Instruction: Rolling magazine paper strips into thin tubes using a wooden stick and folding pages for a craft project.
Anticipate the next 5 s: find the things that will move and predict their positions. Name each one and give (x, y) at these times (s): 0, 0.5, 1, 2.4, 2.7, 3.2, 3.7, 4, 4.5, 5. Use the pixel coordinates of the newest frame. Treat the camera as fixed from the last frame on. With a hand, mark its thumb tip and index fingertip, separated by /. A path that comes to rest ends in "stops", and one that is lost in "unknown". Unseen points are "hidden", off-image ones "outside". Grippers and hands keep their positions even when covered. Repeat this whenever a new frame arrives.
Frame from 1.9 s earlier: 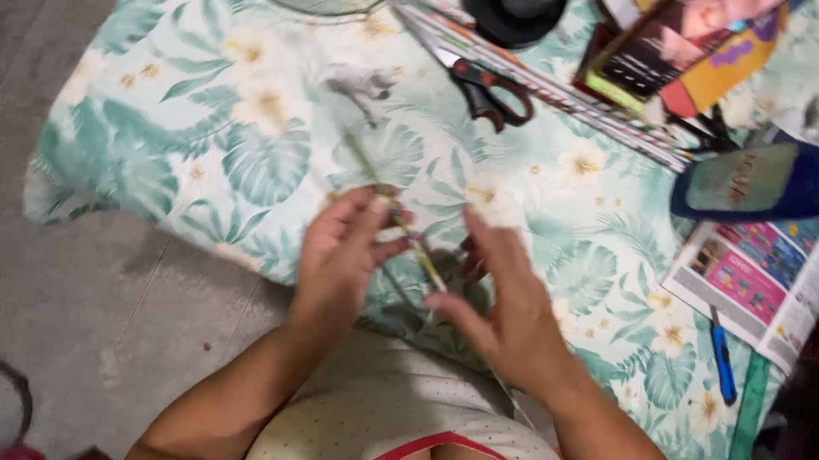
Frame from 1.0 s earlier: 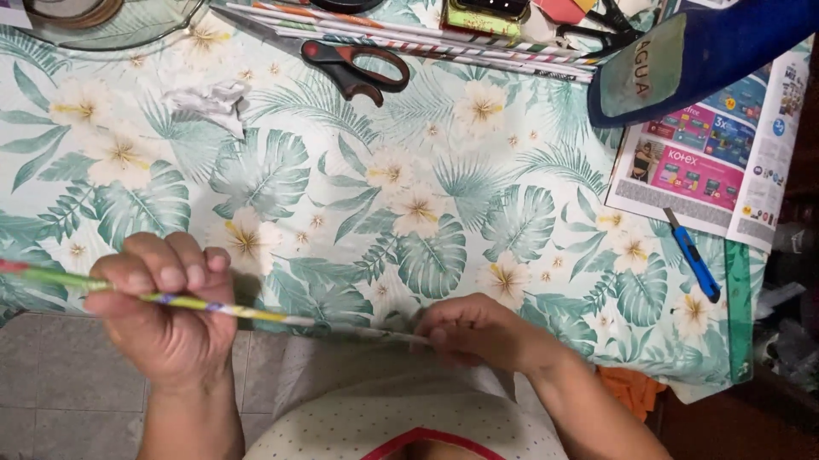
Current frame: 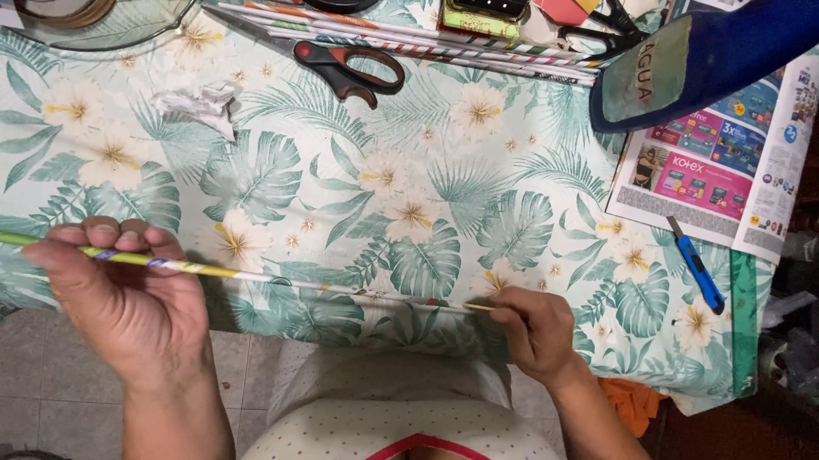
rolled paper tube with green and yellow print: (205, 270) (207, 266) (208, 266) (249, 300) (147, 233) (288, 125) (320, 71) (296, 88) (331, 94) (360, 86)
thin wooden stick: (476, 307) (467, 310) (476, 307) (527, 346) (639, 305) (624, 312) (539, 282) (552, 263) stops
blue utility knife: (696, 267) (696, 267) (696, 267) (696, 267) (696, 267) (696, 267) (696, 267) (696, 267) (675, 255) (722, 286)
left hand: (40, 253)/(76, 241) (56, 245)/(94, 240) (61, 248)/(90, 238) (323, 319)/(323, 324) (203, 256)/(200, 252) (383, 143)/(403, 123) (439, 98)/(455, 88) (457, 105)/(472, 96) (475, 102)/(491, 88) (528, 131)/(541, 123)
right hand: (504, 308)/(494, 300) (485, 315)/(485, 306) (501, 313)/(493, 300) (564, 344)/(555, 346) (690, 334)/(706, 329) (692, 349)/(688, 346) (658, 320)/(649, 307) (698, 274)/(705, 266) (680, 256)/(688, 250) (689, 246)/(667, 265)

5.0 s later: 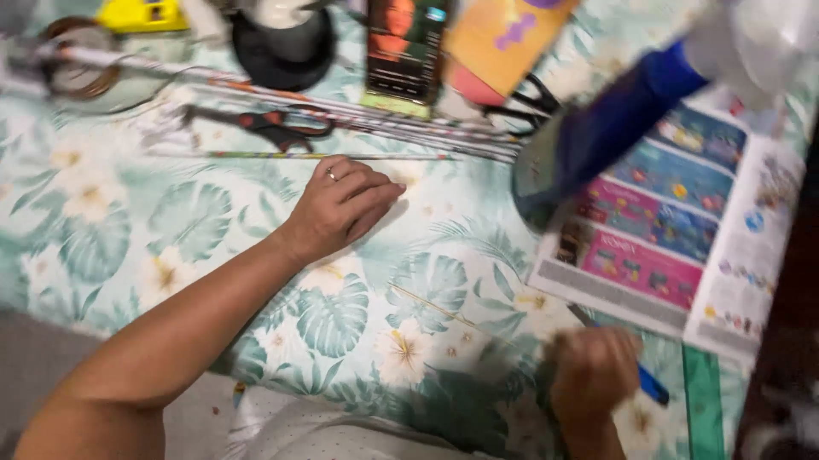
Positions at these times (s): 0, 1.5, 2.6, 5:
thin wooden stick: (467, 323) (467, 323) (467, 323) (607, 268)
blue utility knife: (633, 368) (633, 368) (633, 368) (636, 295)
magazine sheet with pink and blue ads: (678, 224) (634, 271) outside (312, 296)
open advertising magazine: (685, 230) (685, 230) (633, 285) (507, 280)
left hand: (393, 197)/(400, 191) (560, 310)/(579, 280) (614, 328)/(655, 287) (149, 318)/(150, 299)
right hand: (579, 330)/(569, 348) (599, 306)/(605, 304) outside (617, 293)/(638, 269)

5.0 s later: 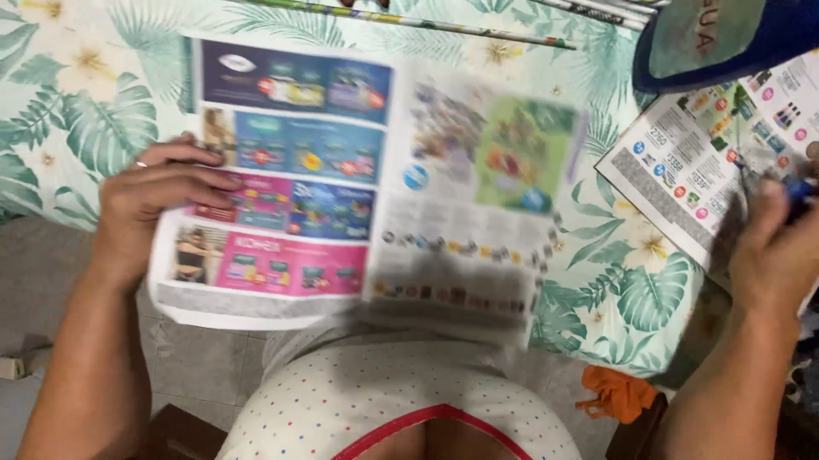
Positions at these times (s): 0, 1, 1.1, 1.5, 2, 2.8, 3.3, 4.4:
thin wooden stick: (742, 160) (721, 179) stops
blue utility knife: (787, 189) (745, 168) stops
magazine sheet with pink and blue ads: (377, 198) (397, 227) (394, 216) (390, 195) (388, 195) (388, 198) (391, 189) (396, 191)
left hand: (230, 222)/(227, 201) (208, 212)/(213, 201) (217, 204)/(218, 184) (220, 180)/(198, 188) (219, 172)/(193, 145) (232, 209)/(295, 150) (357, 193)/(328, 121) (398, 140)/(391, 122)
right hand: (775, 186)/(812, 159) (584, 297)/(572, 284) (579, 277)/(576, 277) (565, 218)/(572, 235) (562, 231)/(572, 241) (557, 226)/(592, 206) (552, 209)/(561, 185) (388, 244)/(382, 189)

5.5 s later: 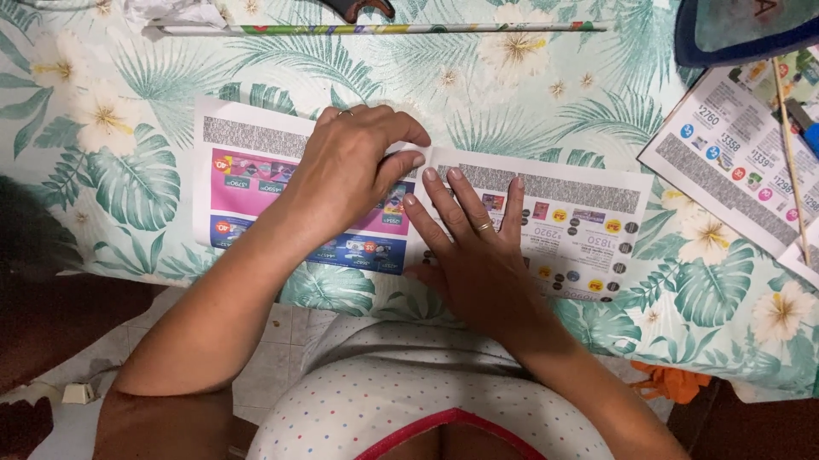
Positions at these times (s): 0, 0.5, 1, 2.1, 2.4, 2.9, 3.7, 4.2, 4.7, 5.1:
left hand: (422, 154)/(422, 146) (418, 153)/(430, 141) (428, 153)/(431, 144) (435, 150)/(439, 146) (402, 154)/(411, 121) (227, 136)/(225, 115) (213, 145)/(207, 116) (216, 144)/(205, 110) (217, 147)/(208, 114) (218, 142)/(217, 117)
right hand: (409, 267)/(406, 200) (405, 266)/(416, 196) (402, 263)/(426, 191) (429, 211)/(460, 147) (415, 220)/(458, 144) (409, 227)/(451, 148) (417, 228)/(443, 147) (418, 227)/(421, 171) (390, 265)/(388, 201) (388, 262)/(389, 193)

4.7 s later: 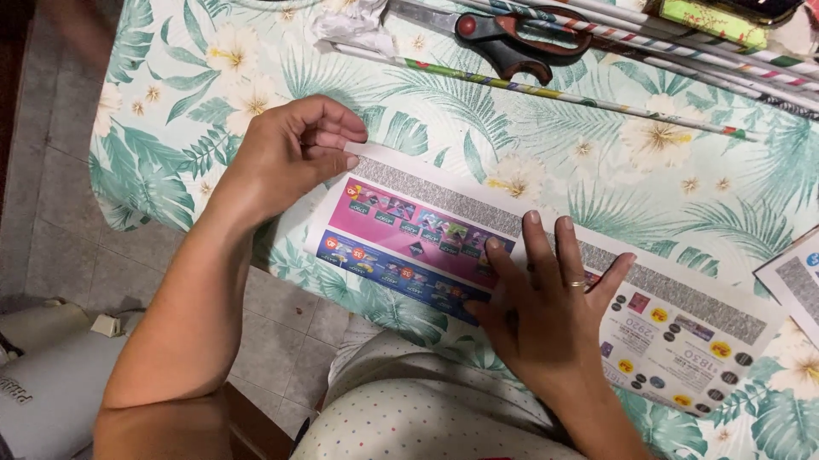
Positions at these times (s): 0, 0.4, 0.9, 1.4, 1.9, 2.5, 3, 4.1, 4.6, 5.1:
magazine sheet with pink and blue ads: (512, 271) (513, 271) (517, 273) (529, 280) (573, 295) (540, 279) (553, 281) (583, 289) (573, 289) (555, 287)
left hand: (356, 162)/(360, 133) (359, 158)/(366, 137) (387, 164)/(403, 144) (531, 234)/(531, 220) (567, 240)/(585, 229) (568, 233)/(571, 220) (583, 234)/(577, 225) (587, 242)/(598, 230) (585, 246)/(599, 229) (576, 239)/(589, 225)
right hand: (473, 308)/(493, 250) (473, 305)/(497, 243) (478, 302)/(514, 245) (489, 315)/(545, 258) (716, 356)/(806, 357) (689, 352)/(765, 356) (717, 354)/(731, 344) (711, 372)/(751, 348) (715, 376)/(747, 345) (709, 373)/(738, 340)

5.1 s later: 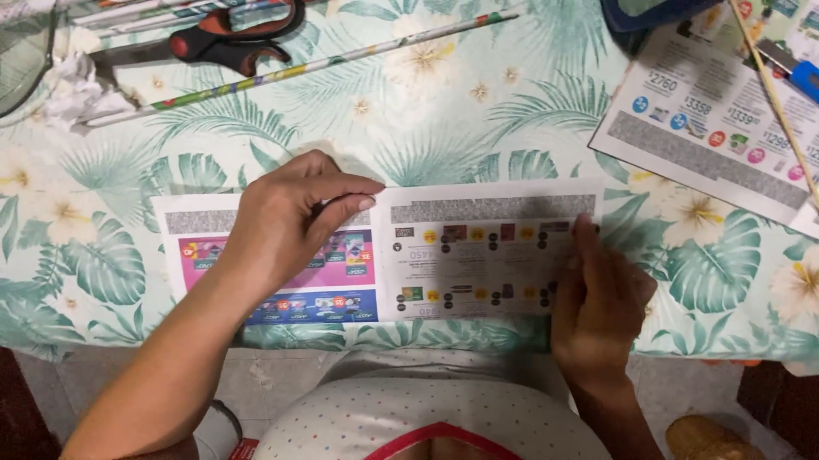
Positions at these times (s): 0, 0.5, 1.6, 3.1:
magazine sheet with pink and blue ads: (381, 256) (380, 256) (380, 243) (362, 257)
left hand: (367, 205)/(376, 184) (368, 206)/(370, 187) (372, 191)/(372, 174) (375, 263)/(372, 204)
right hand: (579, 265)/(586, 223) (579, 265)/(583, 223) (588, 259)/(590, 217) (351, 264)/(347, 205)

